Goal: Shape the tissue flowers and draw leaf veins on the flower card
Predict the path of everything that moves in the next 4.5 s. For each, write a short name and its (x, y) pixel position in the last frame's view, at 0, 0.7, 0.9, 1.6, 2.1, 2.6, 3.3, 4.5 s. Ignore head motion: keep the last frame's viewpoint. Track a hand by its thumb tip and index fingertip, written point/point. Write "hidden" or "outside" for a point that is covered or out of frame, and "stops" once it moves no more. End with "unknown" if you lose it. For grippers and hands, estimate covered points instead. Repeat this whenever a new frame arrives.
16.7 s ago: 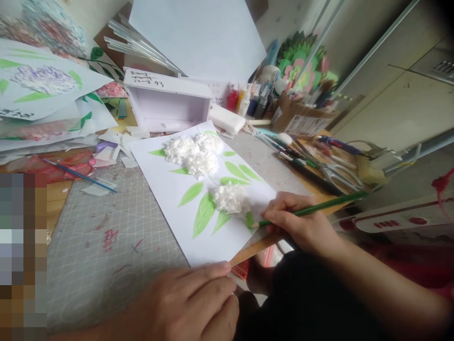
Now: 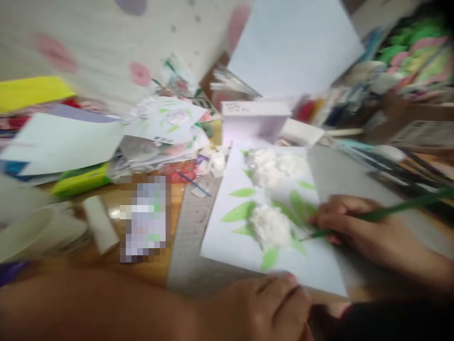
green colored pencil: (376, 215) (375, 219) (380, 219) (384, 219) (386, 222) (383, 222) (383, 219) (376, 219)
left hand: (308, 335)/(309, 313) (306, 328)/(313, 322) (305, 321)/(309, 318) (300, 321)/(308, 322) outside/(308, 327) outside/(310, 331) (308, 340)/(313, 333) outside/(312, 335)
right hand: (316, 217)/(337, 236) (313, 218)/(335, 233) (314, 220)/(336, 232) (320, 225)/(348, 240) (323, 230)/(355, 250) (325, 231)/(362, 253) (323, 226)/(358, 246) (317, 226)/(347, 242)

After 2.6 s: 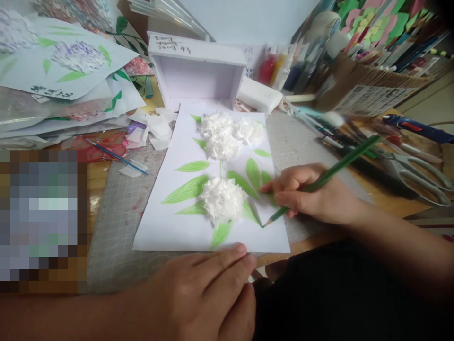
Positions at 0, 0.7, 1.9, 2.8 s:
green colored pencil: (321, 180) (322, 177) (316, 178) (311, 181)
left hand: (244, 319)/(252, 293) (246, 310)/(254, 295) (247, 321)/(253, 298) (242, 288)/(249, 284)
right hand: (272, 197)/(301, 212) (271, 192)/(298, 206) (265, 193)/(290, 204) (265, 196)/(284, 204)

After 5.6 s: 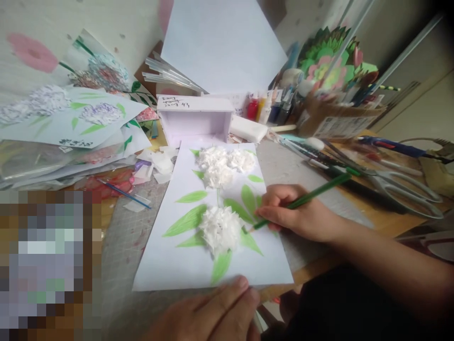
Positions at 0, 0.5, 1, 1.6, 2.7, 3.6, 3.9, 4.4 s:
green colored pencil: (299, 202) (293, 201) (300, 197) (304, 206) outside outside outside hidden
white card with tissue flowers and green leaves: hidden hidden (220, 201) (217, 202) (204, 210) (204, 210) (210, 208) (212, 213)
right hand: (261, 212)/(281, 217) (255, 221)/(275, 223) (265, 204)/(278, 215) (263, 219)/(281, 222) (263, 287)/(276, 319) (314, 266)/(317, 265) (357, 313)/(335, 294) outside

